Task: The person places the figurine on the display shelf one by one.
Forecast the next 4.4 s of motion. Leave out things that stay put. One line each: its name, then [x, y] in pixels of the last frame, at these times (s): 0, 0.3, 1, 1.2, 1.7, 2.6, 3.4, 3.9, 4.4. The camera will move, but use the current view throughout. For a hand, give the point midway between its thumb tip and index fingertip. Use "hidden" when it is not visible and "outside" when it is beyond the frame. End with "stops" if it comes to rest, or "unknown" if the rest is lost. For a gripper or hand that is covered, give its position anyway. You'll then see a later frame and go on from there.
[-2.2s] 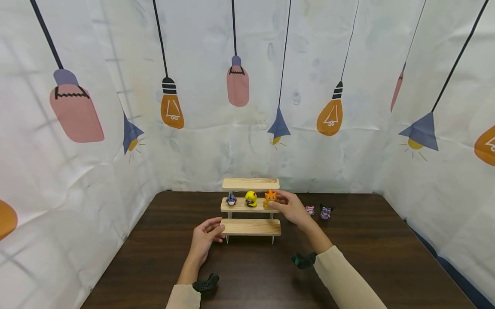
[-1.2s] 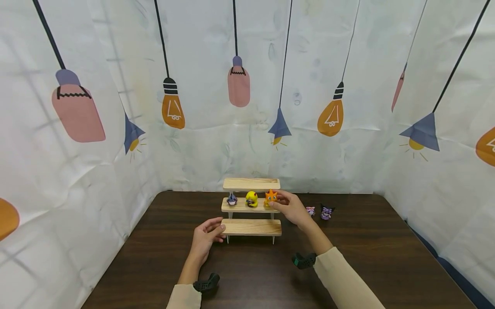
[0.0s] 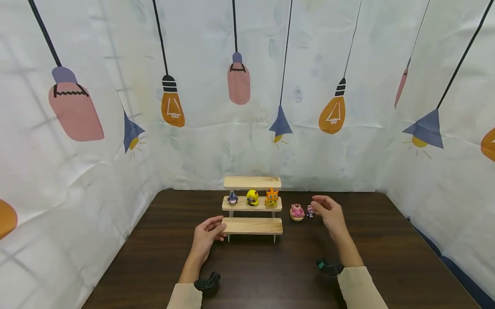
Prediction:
right hand: [306, 202] [322, 200] [328, 209] [327, 210] [325, 209] stops

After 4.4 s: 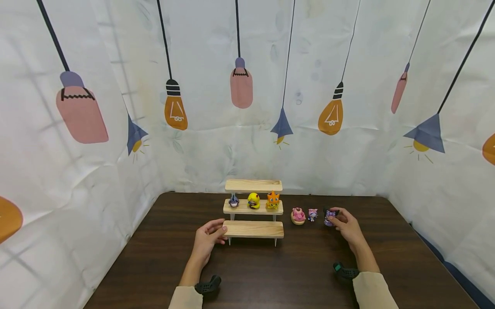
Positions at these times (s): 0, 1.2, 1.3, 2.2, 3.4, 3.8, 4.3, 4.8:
purple figurine with black ears: [330, 218] [309, 204] [306, 204] [271, 219] [243, 223] [240, 221] [237, 221] [235, 221]
right hand: [324, 214] [302, 202] [299, 203] [263, 218] [234, 222] [232, 221] [228, 221] [226, 221]

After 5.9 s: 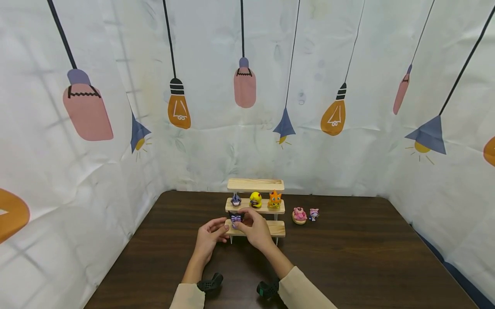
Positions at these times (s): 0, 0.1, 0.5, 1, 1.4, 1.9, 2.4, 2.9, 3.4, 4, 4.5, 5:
right hand: [227, 219] [227, 220] [237, 225] [262, 232] [293, 220] [316, 210] [311, 212] [308, 214] stops

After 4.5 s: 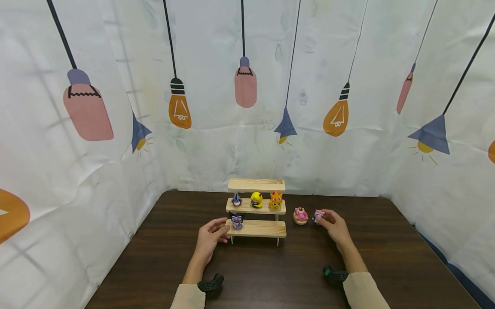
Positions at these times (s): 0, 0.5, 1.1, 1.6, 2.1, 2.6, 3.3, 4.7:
small pink and lilac figurine: [318, 216] [317, 218] [310, 213] [296, 214] [283, 220] [270, 223] [259, 223] [257, 222]
right hand: [312, 216] [311, 218] [303, 213] [288, 216] [274, 220] [261, 225] [250, 224] [247, 223]

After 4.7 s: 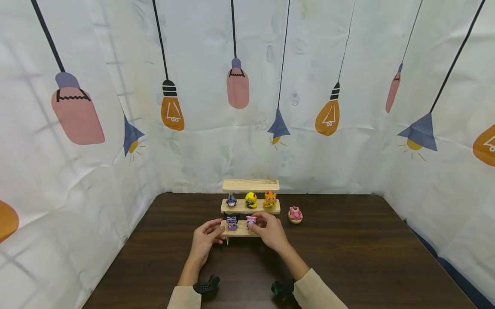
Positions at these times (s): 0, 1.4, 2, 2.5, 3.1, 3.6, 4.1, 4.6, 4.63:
pink bear figurine: [295, 215] [295, 215] [295, 215] [295, 214] [295, 216] [297, 219] [298, 222] stops
right hand: [242, 223] [293, 220] [293, 213] [288, 214] [288, 214] [290, 217] [291, 221] stops

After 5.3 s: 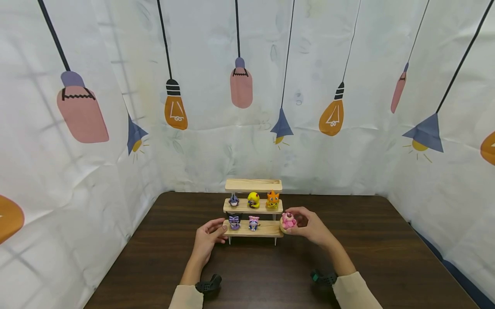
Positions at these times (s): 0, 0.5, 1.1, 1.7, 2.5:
pink bear figurine: [288, 222] [280, 227] [276, 227] stops
right hand: [280, 223] [269, 228] [265, 229] [265, 227] [264, 225]

